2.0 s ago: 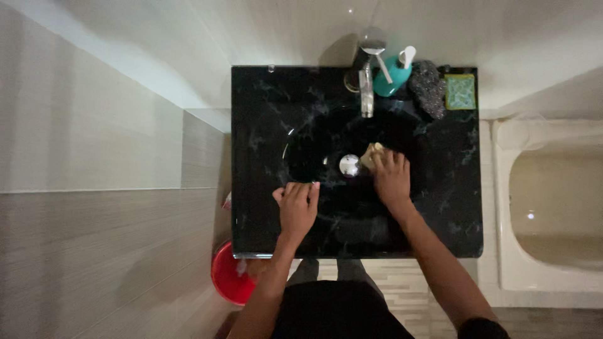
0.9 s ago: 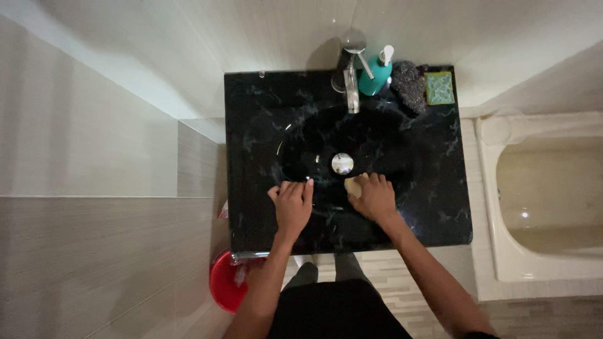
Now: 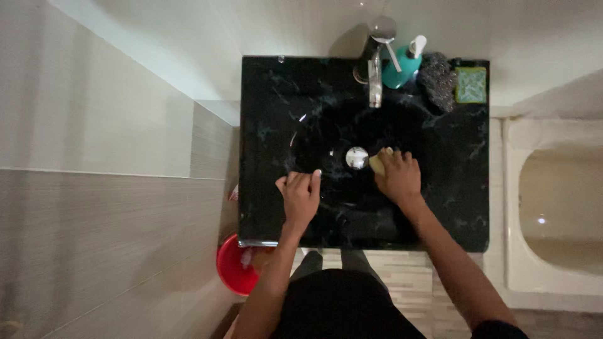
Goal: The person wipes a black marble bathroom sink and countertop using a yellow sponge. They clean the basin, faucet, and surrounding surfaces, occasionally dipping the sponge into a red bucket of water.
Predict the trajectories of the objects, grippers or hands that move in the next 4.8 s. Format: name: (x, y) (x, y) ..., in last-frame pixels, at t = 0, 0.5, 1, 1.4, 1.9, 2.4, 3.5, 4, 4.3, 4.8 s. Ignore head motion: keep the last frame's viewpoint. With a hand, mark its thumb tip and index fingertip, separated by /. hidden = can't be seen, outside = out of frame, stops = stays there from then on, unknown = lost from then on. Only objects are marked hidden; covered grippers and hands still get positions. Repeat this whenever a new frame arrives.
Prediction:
yellow sponge cloth: (380, 163) (370, 183) (341, 173) (340, 176) (378, 169) (377, 140) (365, 183) (335, 181) (373, 179) (389, 143)
left hand: (320, 174)/(313, 187) (325, 182)/(320, 189) (326, 172)/(321, 180) (323, 168)/(318, 176) (327, 172)/(318, 185) (331, 166)/(321, 179) (326, 161)/(317, 173) (321, 167)/(312, 177) (321, 166)/(316, 174) (320, 157)/(314, 167)
right hand: (380, 173)/(383, 148) (365, 193)/(370, 176) (337, 182)/(344, 160) (336, 186)/(342, 164) (377, 184)/(378, 162) (383, 152)/(374, 136) (359, 193)/(363, 179) (331, 191)/(337, 175) (370, 192)/(372, 174) (392, 157)/(387, 141)

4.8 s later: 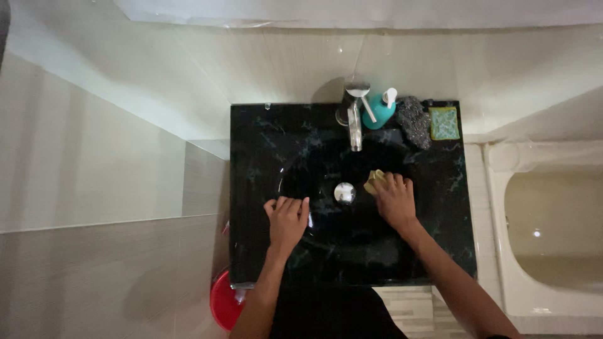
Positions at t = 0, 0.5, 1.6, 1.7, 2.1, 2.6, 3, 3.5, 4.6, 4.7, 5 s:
yellow sponge cloth: (375, 182) (350, 163) (377, 221) (373, 224) (349, 225) (373, 194) (365, 171) (358, 166) (301, 185) (301, 187) (300, 181)
left hand: (308, 201)/(303, 211) (304, 192)/(298, 204) (326, 221)/(319, 230) (330, 224)/(324, 232) (330, 224)/(324, 231) (318, 216)/(312, 227) (310, 205)/(305, 214) (304, 200)/(300, 208) (270, 196)/(265, 190) (272, 196)/(266, 189) (274, 190)/(269, 185)
right hand: (379, 195)/(373, 180) (359, 174)/(346, 160) (372, 233)/(376, 215) (368, 235)/(371, 219) (346, 233)/(347, 220) (374, 205)/(370, 187) (371, 184)/(360, 165) (365, 175)/(355, 162) (296, 197)/(305, 175) (294, 196)/(303, 176) (293, 189)/(302, 170)

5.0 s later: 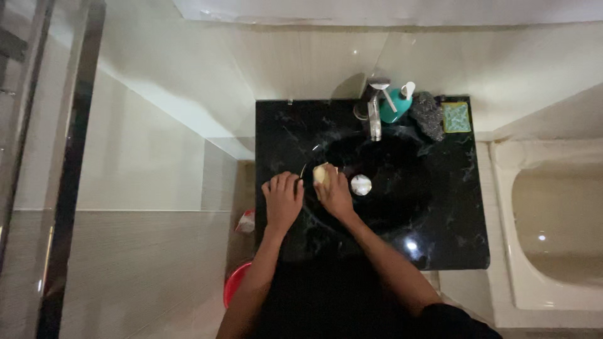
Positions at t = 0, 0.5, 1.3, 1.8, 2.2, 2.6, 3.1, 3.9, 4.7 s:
yellow sponge cloth: (323, 175) (330, 164) (324, 155) (324, 191) (353, 212) (380, 204) (393, 176) (372, 217) (387, 196)
left hand: (301, 183)/(296, 177) (294, 185)/(293, 179) (295, 184)/(294, 177) (305, 187)/(303, 182) (331, 191)/(330, 189) (340, 190)/(339, 189) (343, 190)/(341, 191) (359, 215)/(347, 225) (351, 198)/(348, 192)
right hand: (317, 183)/(326, 165) (321, 170)/(332, 154) (313, 160)/(328, 144) (320, 200)/(325, 180) (349, 219)/(356, 204) (376, 211)/(383, 198) (393, 184)/(390, 167) (367, 221)/(370, 212) (382, 207)/(385, 192)

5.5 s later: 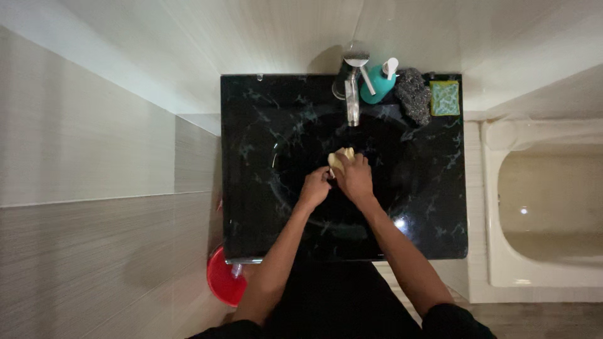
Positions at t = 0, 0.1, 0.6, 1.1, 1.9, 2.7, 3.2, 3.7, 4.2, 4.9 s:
yellow sponge cloth: (340, 158) (342, 163) (339, 159) (346, 174) (344, 173) (345, 172) (343, 166) (343, 156) (343, 172) (345, 175)
right hand: (336, 170)/(338, 153) (340, 176)/(340, 159) (334, 169)/(338, 153) (341, 185)/(341, 168) (339, 184)/(342, 166) (338, 182)/(343, 166) (338, 175)/(343, 159) (337, 163)/(342, 149) (337, 183)/(340, 166) (338, 184)/(345, 169)

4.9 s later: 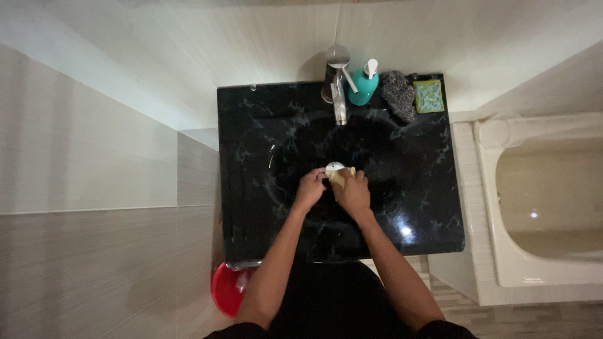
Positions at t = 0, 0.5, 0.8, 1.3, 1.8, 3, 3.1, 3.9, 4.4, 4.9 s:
yellow sponge cloth: (341, 176) (339, 156) (339, 164) (337, 158) (343, 172) (350, 193) (351, 200) (306, 239) (337, 238) (447, 213)
left hand: (321, 174)/(326, 167) (320, 173)/(325, 168) (318, 173)/(327, 170) (321, 171)/(327, 163) (319, 175)/(324, 170) (325, 202)/(326, 196) (324, 213)/(323, 206) (275, 261)/(275, 248) (305, 260)/(305, 248) (364, 252)/(362, 241)
right hand: (334, 185)/(341, 170) (332, 163)/(337, 151) (334, 174)/(338, 162) (331, 165)/(334, 153) (336, 181)/(340, 167) (343, 201)/(348, 190) (344, 209)/(348, 196) (297, 249)/(304, 236) (327, 248)/(336, 234) (433, 216)/(447, 207)

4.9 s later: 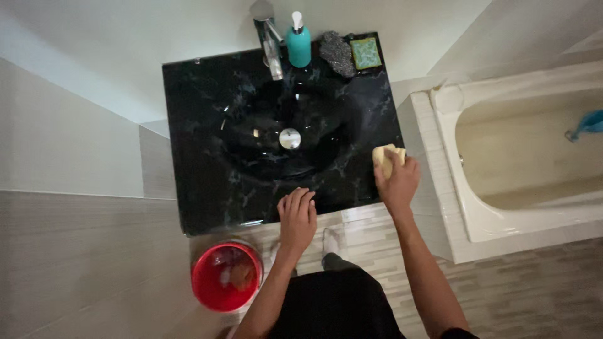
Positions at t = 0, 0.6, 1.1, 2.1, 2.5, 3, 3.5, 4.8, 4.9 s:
yellow sponge cloth: (387, 157) (364, 181) (396, 152) (377, 184) (375, 176) (364, 145) (340, 182) (239, 201) (246, 205)
left hand: (312, 203)/(311, 194) (336, 199)/(335, 189) (330, 201)/(329, 193) (377, 191)/(360, 179) (362, 182)/(358, 178) (328, 186)/(325, 184) (303, 190)/(300, 187) (248, 205)/(234, 188) (253, 210)/(242, 192)
right hand: (376, 163)/(386, 151) (357, 195)/(362, 177) (383, 159)/(393, 145) (385, 188)/(390, 173) (369, 188)/(388, 164) (360, 152)/(377, 128) (337, 192)/(351, 167) (263, 212)/(265, 191) (264, 209)/(264, 192)

